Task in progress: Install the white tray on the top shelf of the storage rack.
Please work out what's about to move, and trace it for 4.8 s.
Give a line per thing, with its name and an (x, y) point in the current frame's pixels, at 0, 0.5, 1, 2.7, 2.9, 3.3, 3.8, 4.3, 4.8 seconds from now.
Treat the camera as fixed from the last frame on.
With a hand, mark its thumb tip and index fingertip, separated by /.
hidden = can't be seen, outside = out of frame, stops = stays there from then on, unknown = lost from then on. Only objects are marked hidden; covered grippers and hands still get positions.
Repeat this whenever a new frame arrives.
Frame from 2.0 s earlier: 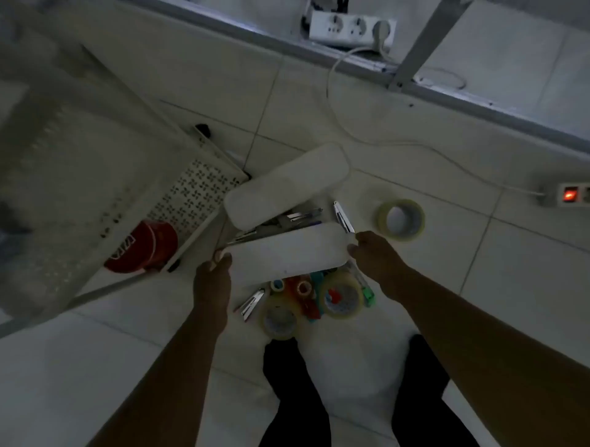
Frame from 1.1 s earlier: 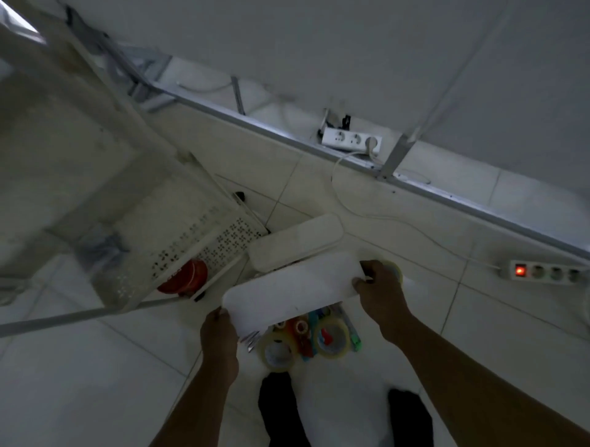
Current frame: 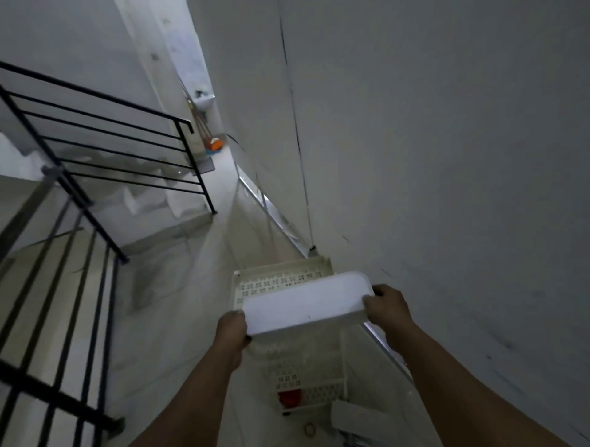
white oblong tray: (307, 307) (284, 262) (284, 269) hidden hidden hidden (282, 265) stops
white oblong tray: (369, 422) (369, 422) (369, 422) (369, 422) (364, 416) (361, 420) (361, 403) (324, 339) (282, 284)
left hand: (247, 315)/(257, 313) (231, 267)/(239, 265) (236, 273)/(236, 268) unknown
right hand: (367, 297)/(367, 289) (327, 254)/(328, 251) (322, 266)/(323, 260) (403, 422)/(402, 425) (396, 420)/(396, 426) (393, 424)/(393, 424) (407, 399)/(404, 395) (391, 334)/(382, 326) (331, 276)/(332, 271)

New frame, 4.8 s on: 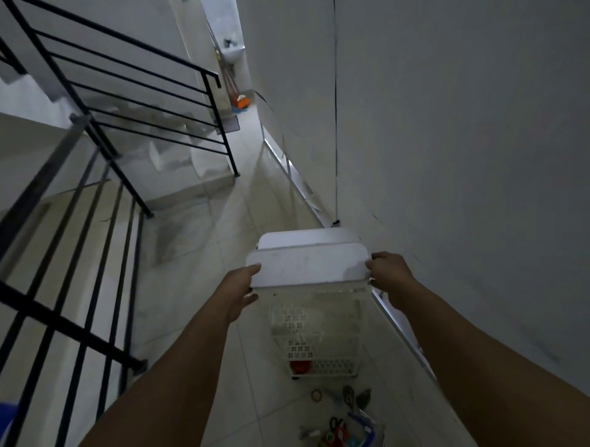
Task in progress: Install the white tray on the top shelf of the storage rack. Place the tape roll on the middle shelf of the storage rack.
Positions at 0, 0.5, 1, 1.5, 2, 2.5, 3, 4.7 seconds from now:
large clear tape roll: outside outside outside outside outside outside (312, 417) (283, 323)
large clear tape roll: outside outside outside outside outside outside (340, 436) (319, 330)
large clear tape roll: outside outside outside outside outside outside (365, 415) (338, 336)
left hand: (260, 262)/(257, 268) (272, 264)/(264, 270) (264, 278)/(252, 280) (313, 373)/(310, 381) outside outside/(320, 442) (328, 428)/(328, 421) (311, 326)/(306, 326)
right hand: (367, 264)/(367, 258) (354, 267)/(358, 268) (372, 284)/(371, 287) (398, 371)/(399, 376) outside outside (366, 424)/(367, 413) (338, 345)/(340, 337)

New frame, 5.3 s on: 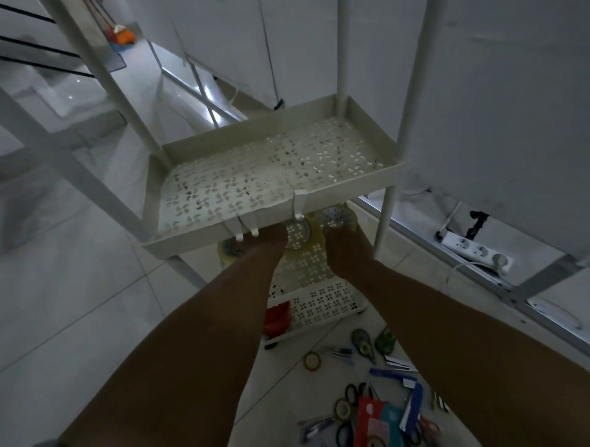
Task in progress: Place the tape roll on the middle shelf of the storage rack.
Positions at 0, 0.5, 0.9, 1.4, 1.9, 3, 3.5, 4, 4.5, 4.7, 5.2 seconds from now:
large clear tape roll: (241, 247) (254, 239) (264, 234) (280, 233) stops
large clear tape roll: (299, 230) (302, 224) (305, 219) (302, 213) stops
small yellow tape roll: (312, 361) (312, 361) (312, 361) (312, 361) hidden (314, 352) (321, 368) (336, 367) (339, 276) (330, 262) hidden
small yellow tape roll: (343, 409) (343, 409) (343, 409) (343, 409) (343, 409) (348, 387) (344, 377) hidden hidden hidden hidden
small yellow tape roll: (375, 441) (375, 441) (375, 441) (375, 441) (375, 441) (354, 390) (350, 380) (345, 363) (348, 296) (345, 279) (330, 253)

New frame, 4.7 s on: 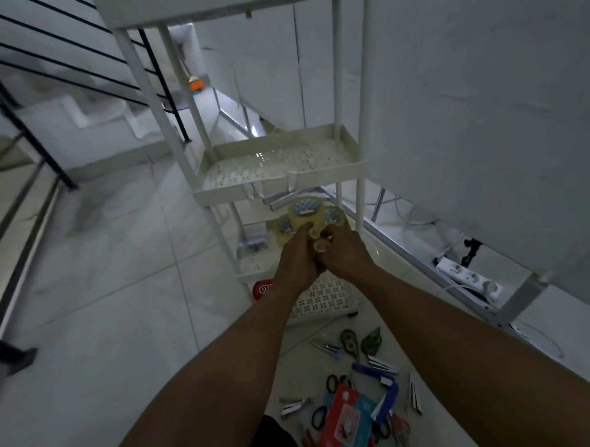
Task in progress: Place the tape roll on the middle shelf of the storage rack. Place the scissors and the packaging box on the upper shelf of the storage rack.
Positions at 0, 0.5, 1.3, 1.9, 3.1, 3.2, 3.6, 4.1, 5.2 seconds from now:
small yellow tape roll: (313, 234) hidden hidden hidden hidden hidden (308, 250) stops
small yellow tape roll: (322, 246) (320, 240) (322, 241) (313, 247) (305, 247) (306, 247) (314, 240) stops
red and blue packaging: (349, 420) (349, 420) (349, 420) (349, 420) (349, 420) (349, 420) (349, 420) (349, 420) (337, 421)
left hand: (332, 260)/(311, 222) (321, 243)/(312, 229) (317, 248)/(309, 237) (312, 251)/(310, 249) (296, 247)/(298, 247) (298, 250)/(300, 253) (301, 250)/(303, 248) (323, 321)/(315, 308) (330, 421)/(334, 428)
right hand: (315, 247)/(320, 234) (319, 234)/(323, 231) (313, 239)/(319, 238) (324, 238)/(324, 239) (319, 247)/(324, 238) (320, 248)/(322, 241) (323, 250)/(321, 243) (339, 319)/(342, 307) (384, 445)/(403, 433)

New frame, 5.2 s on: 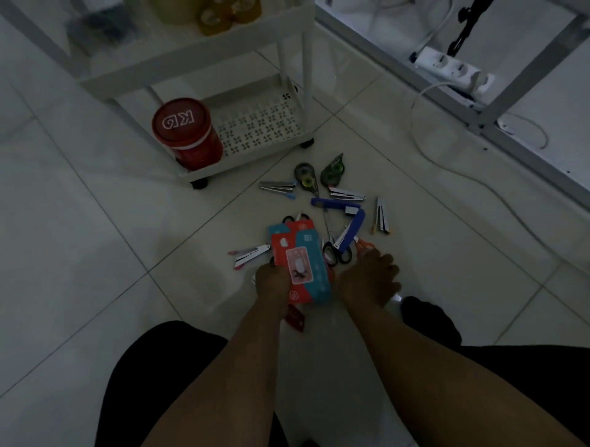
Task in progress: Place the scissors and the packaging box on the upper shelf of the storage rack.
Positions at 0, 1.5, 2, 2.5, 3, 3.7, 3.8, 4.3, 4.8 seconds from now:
red and blue packaging: (300, 262) (229, 259) (203, 207) outside hidden outside outside outside outside
green utility knife: hidden hidden (261, 205) outside hidden hidden outside outside outside
red utility knife: (294, 317) (285, 285) (269, 218) (201, 9) outside hidden hidden hidden hidden
left hand: (291, 263)/(297, 268) (213, 264)/(220, 271) (173, 211)/(180, 215) outside unknown
right hand: (352, 271)/(371, 256) (281, 302)/(288, 296) (249, 230)/(253, 238) outside unknown

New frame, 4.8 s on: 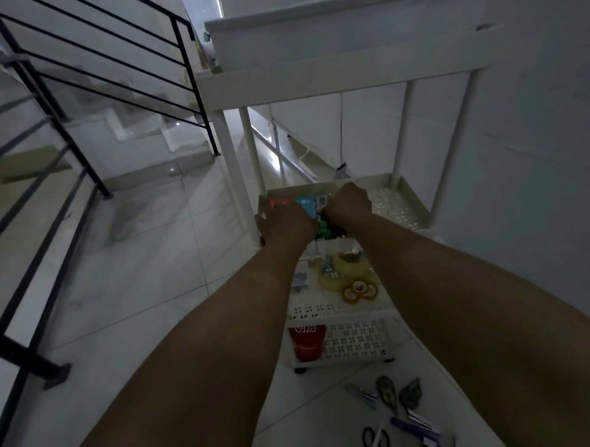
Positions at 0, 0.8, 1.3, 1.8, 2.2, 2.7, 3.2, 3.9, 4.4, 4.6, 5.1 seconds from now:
red and blue packaging: (297, 206) (284, 220) stops
green utility knife: (324, 221) (319, 212) (316, 206) stops
bunch of scissors: (375, 437) (375, 437) (375, 437) (375, 437) outside outside outside outside outside outside outside
left hand: (310, 221)/(287, 205) (348, 218)/(351, 204) (397, 408)/(385, 391) outside outside outside outside outside outside outside outside
right hand: (322, 206)/(331, 205) (362, 214)/(361, 217) (429, 409)/(440, 406) outside outside outside outside outside outside outside outside/(395, 440)

